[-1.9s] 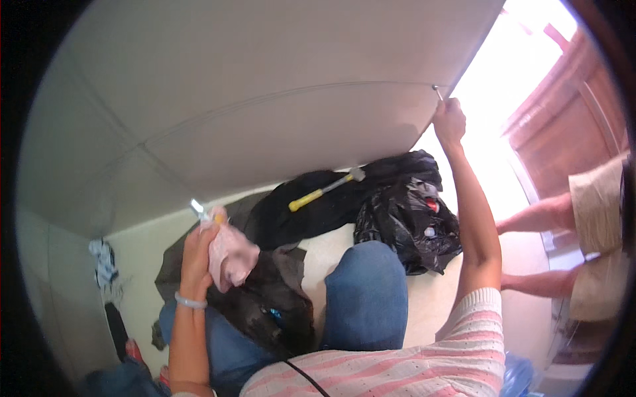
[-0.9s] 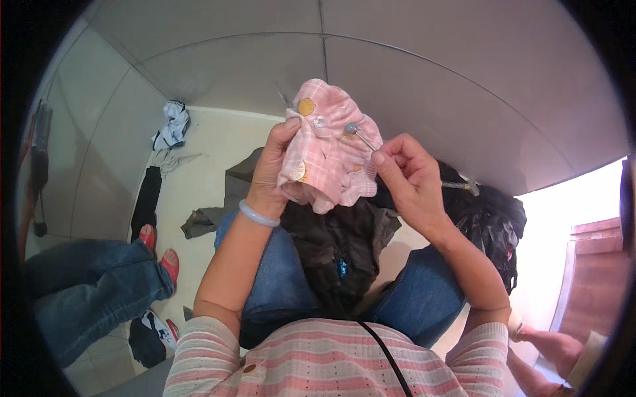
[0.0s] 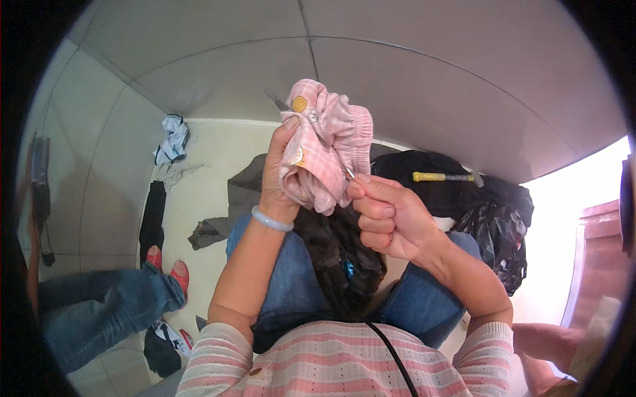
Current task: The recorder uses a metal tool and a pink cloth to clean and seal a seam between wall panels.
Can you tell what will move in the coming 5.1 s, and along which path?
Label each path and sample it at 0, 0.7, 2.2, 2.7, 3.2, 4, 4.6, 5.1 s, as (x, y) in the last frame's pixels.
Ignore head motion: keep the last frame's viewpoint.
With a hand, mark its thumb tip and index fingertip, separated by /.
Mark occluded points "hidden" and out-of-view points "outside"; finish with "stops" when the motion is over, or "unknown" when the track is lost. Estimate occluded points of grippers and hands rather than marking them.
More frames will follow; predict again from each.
ball-tipped metal seam tool: (346, 170) hidden (434, 131) (384, 108) (371, 82) (362, 53) (378, 57) (366, 54)
pink cloth bunched with a small blade: (325, 147) (315, 155) (298, 145) (315, 163) (303, 169) (320, 176) stops
left hand: (290, 116)/(314, 105) (287, 121)/(308, 113) (296, 118)/(293, 116) (304, 124)/(315, 124) (287, 141)/(296, 142) (305, 140)/(316, 137) stops
right hand: (364, 175)/(365, 194) (347, 181)/(345, 192) (438, 142)/(438, 148) (394, 112)/(394, 121) (373, 93)/(372, 101) (367, 61)/(370, 65) (384, 64)/(388, 68) (370, 61)/(374, 65)

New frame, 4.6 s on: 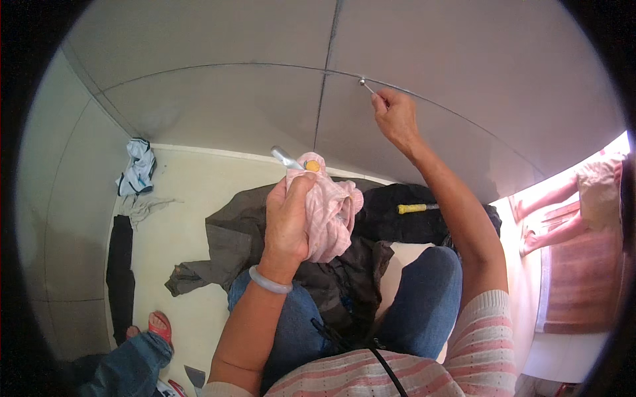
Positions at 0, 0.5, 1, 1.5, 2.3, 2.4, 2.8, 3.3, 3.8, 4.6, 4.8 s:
ball-tipped metal seam tool: (369, 88) (357, 85) (378, 90) (406, 98) (464, 119) (472, 122) (500, 138) (525, 155) (544, 168) (543, 180) (542, 184)
pink cloth bunched with a small blade: (326, 210) (324, 212) (326, 210) (327, 211) (314, 215) (315, 215) (305, 216) (297, 220) (282, 222) (289, 225) (327, 217)
left hand: (309, 174)/(318, 169) (307, 176)/(315, 172) (309, 174)/(318, 170) (314, 173)/(325, 171) (302, 172)/(311, 169) (304, 172)/(313, 170) (294, 171)/(303, 168) (288, 174)/(296, 172) (272, 176)/(280, 172) (286, 180)/(294, 177) (321, 181)/(326, 181)
right hand: (375, 95)/(377, 99) (362, 92)/(364, 96) (384, 97)/(385, 100) (412, 107)/(413, 110) (469, 127)/(467, 127) (477, 131)/(475, 132) (504, 146)/(501, 147) (528, 163)/(525, 162) (546, 175)/(543, 174) (553, 186)/(551, 188) (541, 192)/(537, 194)

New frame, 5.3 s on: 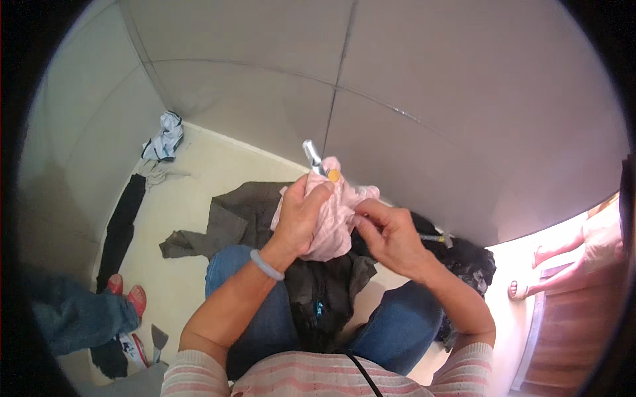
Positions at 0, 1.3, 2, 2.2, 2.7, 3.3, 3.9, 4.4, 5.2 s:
ball-tipped metal seam tool: hidden (338, 92) outside outside outside outside (310, 53) (276, 162) (367, 9)
pink cloth bunched with a small blade: (331, 213) (275, 190) (271, 194) (272, 196) (273, 196) (275, 190) (269, 156) (254, 168) (255, 186)
left hand: (331, 184)/(336, 177) (275, 158)/(278, 147) (265, 158)/(270, 153) (266, 158)/(270, 153) (266, 159)/(271, 157) (269, 152)/(273, 149) (239, 128)/(253, 121) (215, 144)/(247, 130) (228, 155)/(245, 142)
right hand: (360, 220)/(358, 216) (342, 103)/(344, 105) outside outside outside outside (326, 66)/(319, 87) (286, 170)/(285, 188) (384, 43)/(377, 49)

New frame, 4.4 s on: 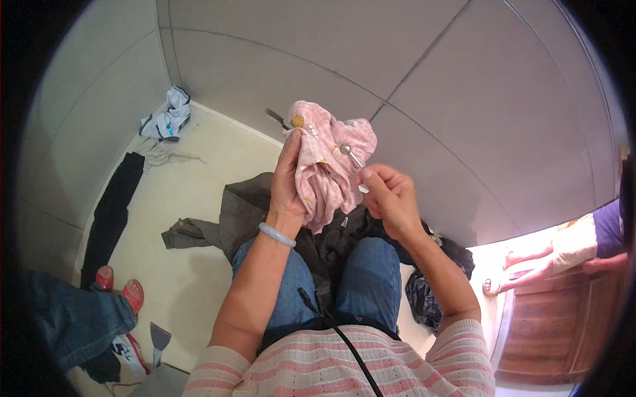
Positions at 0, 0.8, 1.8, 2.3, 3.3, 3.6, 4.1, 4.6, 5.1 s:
ball-tipped metal seam tool: (356, 161) (451, 58) outside outside (342, 201) (449, 63) outside outside (515, 12)
pink cloth bunched with a small blade: (326, 162) (315, 177) (317, 180) (317, 178) (317, 176) (306, 177) (311, 182) stops
left hand: (291, 132)/(318, 124) (294, 144)/(304, 134) (299, 143)/(307, 135) (301, 142)/(308, 135) (291, 138)/(302, 128) (282, 141)/(292, 133) (291, 141)/(298, 135) stops
right hand: (366, 170)/(360, 184) (456, 90)/(448, 91) outside outside (354, 205)/(352, 209) (459, 84)/(449, 92) outside outside (519, 24)/(516, 27)

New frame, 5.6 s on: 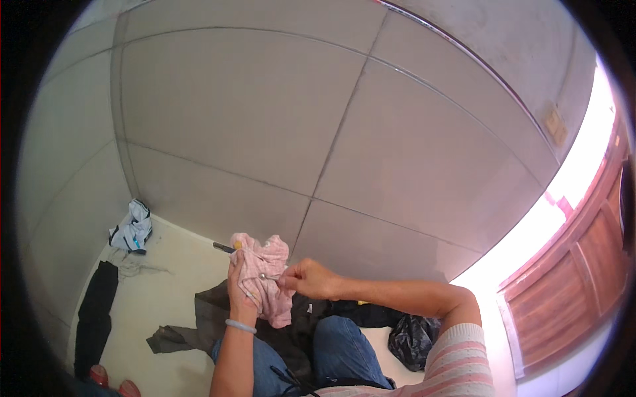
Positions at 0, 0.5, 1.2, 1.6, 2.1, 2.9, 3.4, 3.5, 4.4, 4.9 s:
ball-tipped metal seam tool: (272, 278) (366, 93) (385, 61) (422, 77) (386, 54) (364, 79) (342, 132) (338, 143) (339, 149) (325, 181)
right hand: (282, 281)/(284, 288) (377, 103)/(375, 103) (391, 66)/(389, 67) (425, 80)/(425, 80) (386, 63)/(383, 63) (362, 87)/(362, 87) (342, 141)/(341, 140) (337, 152)/(337, 151) (338, 157)/(338, 156) (320, 187)/(322, 189)

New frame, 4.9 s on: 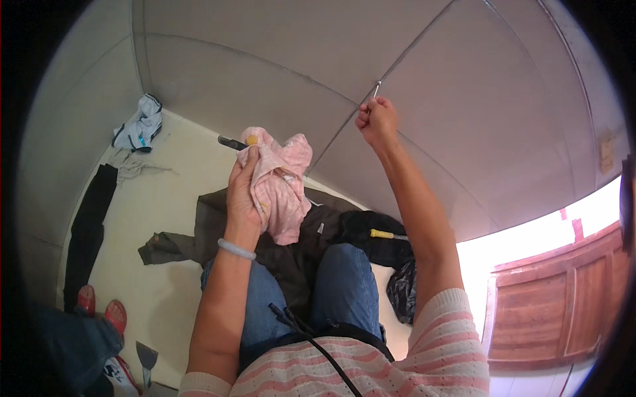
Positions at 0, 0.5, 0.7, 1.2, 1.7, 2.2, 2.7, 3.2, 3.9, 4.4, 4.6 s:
ball-tipped metal seam tool: (377, 91) (357, 114) (354, 117) (337, 144) (298, 181) (327, 192) (351, 179) (343, 182) (357, 162) (355, 114) (353, 114)
pink cloth bunched with a small blade: (278, 184) (275, 185) (275, 185) (274, 190) (276, 182) (295, 184) (287, 195) (319, 198) (311, 207) (315, 205) (316, 206)
left hand: (252, 147)/(261, 141) (250, 150)/(257, 141) (251, 149)/(257, 143) (248, 151)/(253, 144) (256, 148)/(264, 143) (286, 151)/(291, 146) (275, 150)/(275, 144) (316, 145)/(311, 149) (308, 171)/(313, 175) (322, 177)/(326, 178) (324, 178)/(327, 180)
right hand: (370, 96)/(371, 99) (352, 119)/(353, 120) (348, 122)/(349, 124) (334, 155)/(335, 154) (311, 187)/(308, 194) (338, 197)/(340, 199) (358, 187)/(356, 191) (347, 190)/(344, 195) (360, 172)/(354, 175) (356, 125)/(356, 129) (356, 123)/(355, 126)

